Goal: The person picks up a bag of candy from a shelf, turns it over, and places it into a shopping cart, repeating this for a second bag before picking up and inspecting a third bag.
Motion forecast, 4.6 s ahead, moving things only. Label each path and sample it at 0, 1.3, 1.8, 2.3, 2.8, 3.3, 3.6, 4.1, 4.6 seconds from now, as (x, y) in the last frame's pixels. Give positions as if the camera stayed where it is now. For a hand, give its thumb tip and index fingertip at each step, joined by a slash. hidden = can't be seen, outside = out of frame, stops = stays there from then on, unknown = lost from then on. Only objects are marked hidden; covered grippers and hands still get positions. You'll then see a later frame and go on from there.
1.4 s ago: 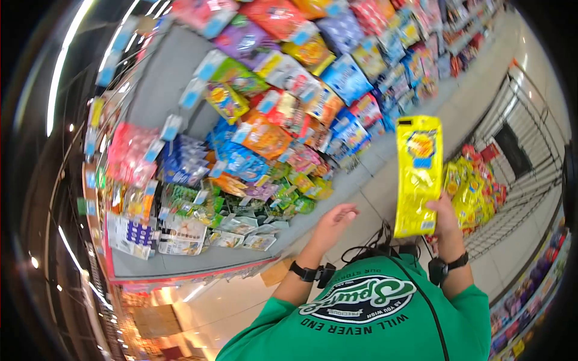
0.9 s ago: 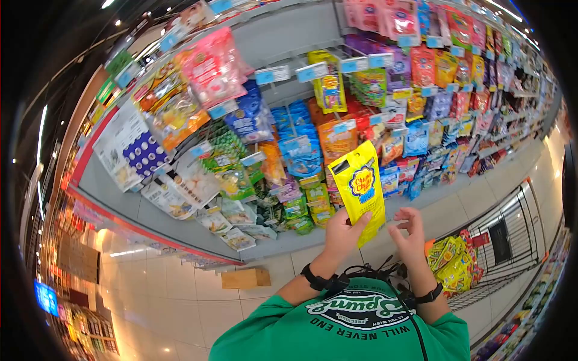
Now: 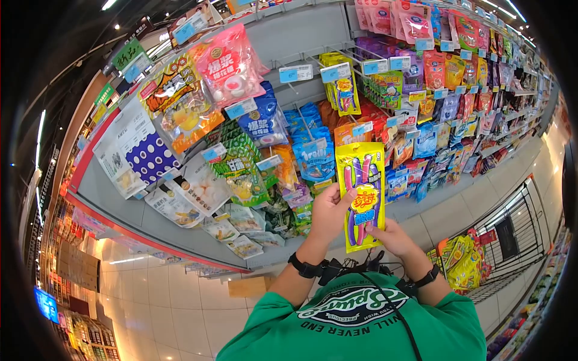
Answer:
yellow Chupa Chups candy bag: (362, 196) (375, 119) (375, 117) (361, 91) (346, 92) stops
left hand: (353, 191)/(355, 186) (362, 82)/(362, 84) (360, 80)/(359, 83) (352, 96)/(348, 97) (344, 114)/(343, 117) (350, 125)/(350, 126) (366, 146)/(367, 145) (352, 210)/(350, 211) (293, 273)/(292, 277)
right hand: (368, 227)/(362, 224) (384, 142)/(379, 143) (385, 135)/(378, 134) (374, 99)/(373, 93) (353, 104)/(358, 95) (360, 108)/(360, 101) (441, 156)/(439, 154) (454, 282)/(455, 285) (463, 269)/(467, 277)

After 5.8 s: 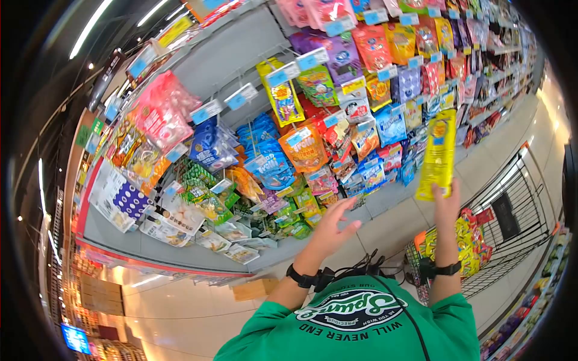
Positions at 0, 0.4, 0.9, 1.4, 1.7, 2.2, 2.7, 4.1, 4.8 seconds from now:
yellow Chupa Chups candy bag: (438, 155) (256, 210) (269, 232) (274, 215) (283, 204) (302, 145) (299, 129) (286, 98) (285, 101)
left hand: (357, 223)/(352, 200) (268, 242)/(277, 231) (273, 266)/(278, 263) (274, 252)/(279, 248) (283, 242)/(286, 236) (294, 184)/(298, 186) (300, 162)/(302, 163) (281, 114)/(282, 114) (283, 131)/(282, 129)
right hand: (434, 187)/(439, 183) (283, 269)/(277, 260) (260, 242)/(260, 233) (269, 244)/(269, 235) (281, 237)/(279, 230) (305, 173)/(302, 172) (309, 147)/(305, 149) (322, 131)/(315, 130) (337, 132)/(330, 133)

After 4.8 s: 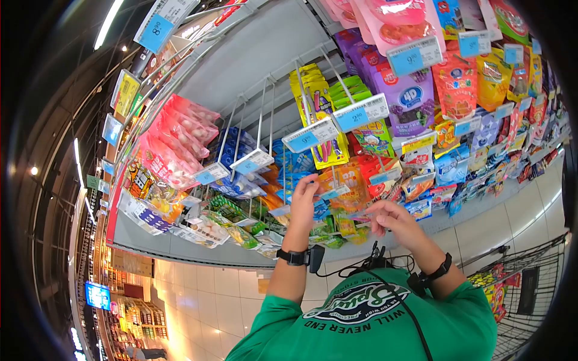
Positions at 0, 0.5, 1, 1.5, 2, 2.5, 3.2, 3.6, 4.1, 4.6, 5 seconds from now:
yellow Chupa Chups candy bag: hidden hidden (469, 317) (469, 317) (465, 311) (466, 327) (359, 318) (370, 319) (370, 318) (368, 313) (395, 348)
left hand: (315, 183)/(315, 176) (309, 257)/(313, 251) (317, 311)/(318, 310) (329, 321)/(329, 318) (328, 335)/(325, 333) (366, 319)/(365, 313) (346, 354)/(350, 340) outside/(341, 356) outside/(340, 354) (365, 357)/(372, 346) (362, 355)/(351, 336)
right hand: (378, 218)/(370, 212) (415, 265)/(411, 260) (455, 338)/(453, 335) (454, 334)/(451, 334) (448, 323)/(447, 325) (492, 312)/(488, 309) outside/(367, 356) outside/(346, 358) outside (375, 354)/(372, 349) outside

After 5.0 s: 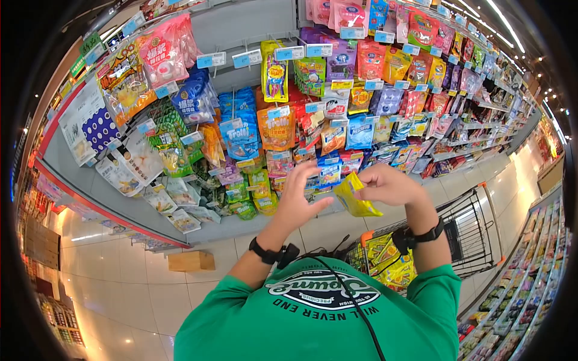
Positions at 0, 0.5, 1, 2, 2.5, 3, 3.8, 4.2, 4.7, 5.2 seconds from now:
yellow Chupa Chups candy bag: (356, 196) (347, 194) (327, 195) (328, 201) (337, 201) (336, 200) (337, 213) (344, 216) (341, 221) (337, 225)
left hand: (331, 200)/(318, 172) (343, 207)/(349, 194) (325, 190)/(329, 177) (336, 214)/(337, 191) (345, 227)/(348, 201) (345, 232)/(351, 210) (342, 236)/(347, 221) (347, 237)/(349, 222) (346, 244)/(351, 220) (346, 244)/(351, 219)
right hand: (357, 191)/(359, 192) (360, 133)/(357, 147) (336, 179)/(334, 178) (334, 200)/(332, 191) (341, 207)/(337, 193) (342, 218)/(340, 199) (341, 233)/(339, 215) (353, 222)/(350, 208) (351, 225)/(347, 212) (351, 228)/(343, 216)

